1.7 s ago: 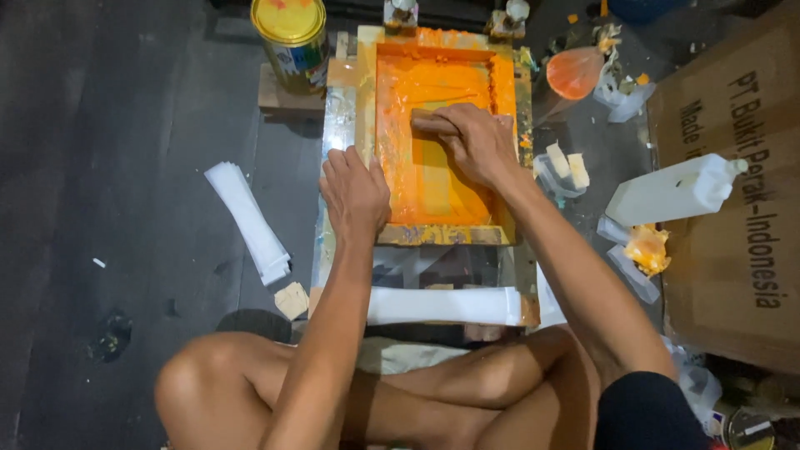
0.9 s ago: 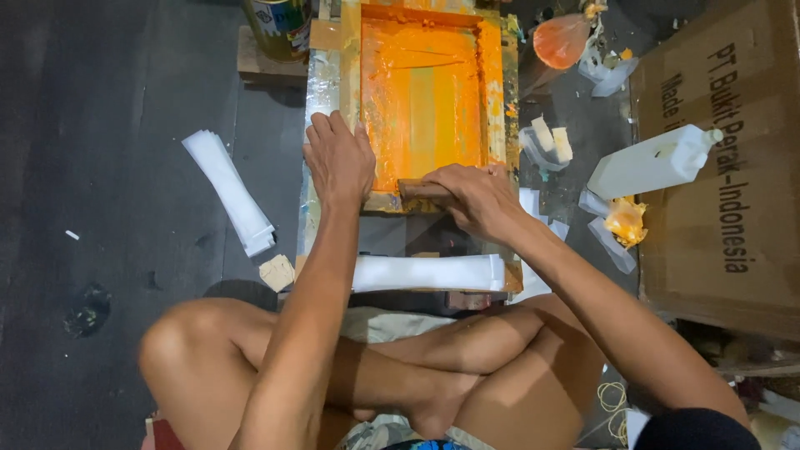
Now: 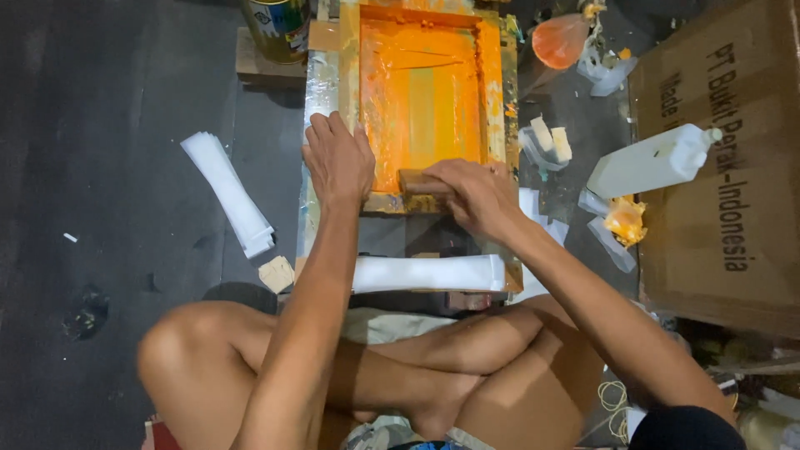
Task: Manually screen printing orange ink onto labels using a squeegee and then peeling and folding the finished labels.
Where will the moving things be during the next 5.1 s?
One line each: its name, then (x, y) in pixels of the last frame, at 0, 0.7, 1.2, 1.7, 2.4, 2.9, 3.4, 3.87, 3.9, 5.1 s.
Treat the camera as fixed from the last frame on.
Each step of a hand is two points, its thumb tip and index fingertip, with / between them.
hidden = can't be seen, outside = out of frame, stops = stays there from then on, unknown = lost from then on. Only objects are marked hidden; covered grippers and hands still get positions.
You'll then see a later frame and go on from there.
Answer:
wooden squeegee: (428, 183) (425, 84) (425, 165) (425, 189) (416, 125) (427, 192) (416, 75) (421, 187) (421, 189) (513, 152)
left hand: (357, 124)/(340, 119) (358, 124)/(341, 121) (356, 122)/(341, 117) (353, 123)/(338, 118) (354, 123)/(335, 118) (357, 126)/(339, 119) (354, 123)/(341, 120) (356, 126)/(337, 121) (356, 126)/(337, 121) (362, 160)/(332, 142)
right hand: (445, 189)/(438, 182) (430, 90)/(427, 83) (436, 172)/(423, 166) (439, 196)/(423, 188) (426, 137)/(406, 127) (444, 197)/(426, 193) (423, 85)/(408, 72) (434, 188)/(424, 179) (435, 194)/(424, 187) (503, 195)/(536, 172)

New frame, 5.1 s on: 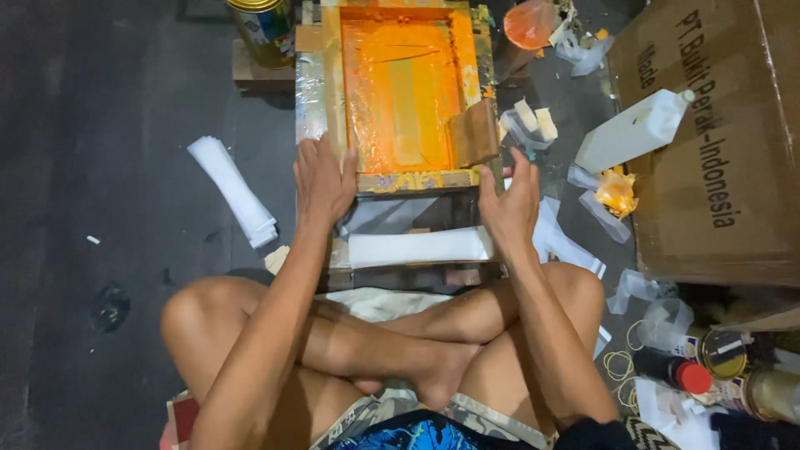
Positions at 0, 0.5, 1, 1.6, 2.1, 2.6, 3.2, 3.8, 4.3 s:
wooden printing screen with orange ink: (404, 96) (411, 88) (422, 39) (408, 85) (406, 98) stops
translucent white label strip: hidden hidden (411, 161) (445, 240) (460, 238) (490, 271) (474, 267) (382, 258) (225, 170)
left hand: (355, 150)/(330, 138) (361, 183)/(335, 155) (351, 97)/(320, 74) (356, 182)/(330, 156) (345, 179)/(324, 152) (493, 267)/(492, 269) (461, 269)/(463, 270) (315, 234)/(320, 231) (161, 155)/(175, 149)
right hand: (482, 173)/(510, 150) (432, 224)/(432, 220) (417, 213)/(412, 199) (514, 218)/(501, 205) (549, 230)/(537, 217) (531, 252)/(513, 248) (508, 264)/(507, 257) (458, 275)/(462, 257) (276, 217)/(275, 215)

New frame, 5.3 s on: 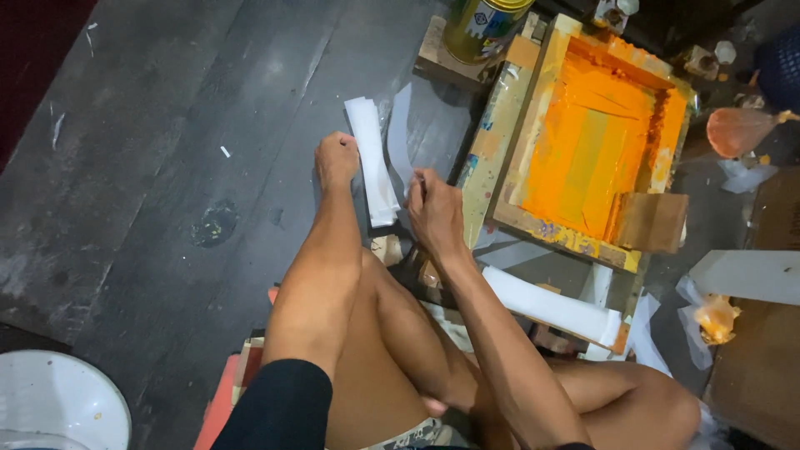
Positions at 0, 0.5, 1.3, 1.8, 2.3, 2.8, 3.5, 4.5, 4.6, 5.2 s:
translucent white label strip: (399, 135) (394, 131) (382, 123) (365, 159) (367, 159) (369, 156) (370, 161) hidden hidden hidden
stack of white label strips: (372, 162) (372, 162) (366, 165) (368, 166) (367, 164) (368, 164) (370, 163) (359, 139) stops
left hand: (348, 142)/(351, 145) (327, 138)/(335, 136) (341, 134)/(345, 129) (347, 140)/(349, 132) (361, 160)/(346, 148) (369, 168)/(350, 153) (362, 174)/(341, 163) (386, 159)/(378, 138) (389, 176)/(389, 154) (488, 278)/(486, 256)
right hand: (418, 179)/(408, 176) (416, 180)/(408, 175) (397, 138)/(393, 129) (371, 199)/(388, 198) (389, 196)/(394, 187) (387, 195)/(389, 195) (400, 197)/(394, 206) (447, 216)/(436, 203) (500, 259)/(491, 241) (564, 305)/(585, 291)

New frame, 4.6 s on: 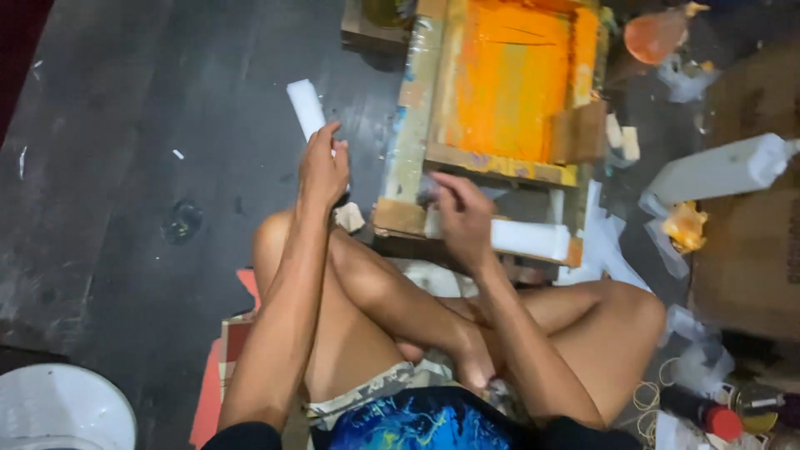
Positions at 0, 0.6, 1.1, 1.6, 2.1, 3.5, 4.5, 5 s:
wooden printing screen with orange ink: (516, 82) (516, 82) (516, 82) (516, 82) (516, 82) (516, 82) (548, 47) (558, 22)
translucent white label strip: hidden hidden (482, 207) (487, 204) (536, 182) (514, 187) (522, 171) (513, 126)
left hand: (340, 141)/(339, 125) (449, 222)/(445, 203) (446, 189)/(448, 192) (468, 181)/(448, 189) (478, 245)/(483, 203) (510, 188)/(506, 203) (482, 82)/(460, 49) (494, 54)/(466, 23)
right hand: (443, 190)/(431, 176) (520, 232)/(538, 217) (520, 211)/(534, 199) (525, 209)/(533, 206) (576, 223)/(566, 222) (555, 251)/(557, 225) (554, 211)/(538, 201) (495, 192)/(496, 177)

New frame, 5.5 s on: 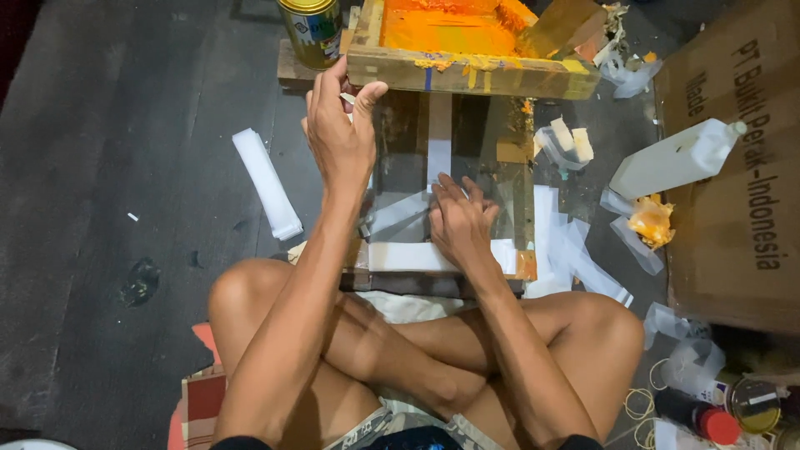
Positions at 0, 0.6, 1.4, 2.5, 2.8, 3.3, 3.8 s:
wooden printing screen with orange ink: (460, 40) (461, 37) (463, 40) (443, 109) stops
left hand: (387, 85)/(352, 60) (387, 83)/(353, 59) (387, 92)/(358, 67) (465, 161)/(448, 129) (575, 233)/(588, 208) (602, 248)/(596, 218) (612, 269)/(625, 245)
right hand: (439, 210)/(435, 187) (437, 209)/(435, 187) (442, 216)/(438, 192) (537, 222)/(541, 203) (641, 235)/(606, 250) (644, 263)/(638, 230) (638, 237)/(609, 208)

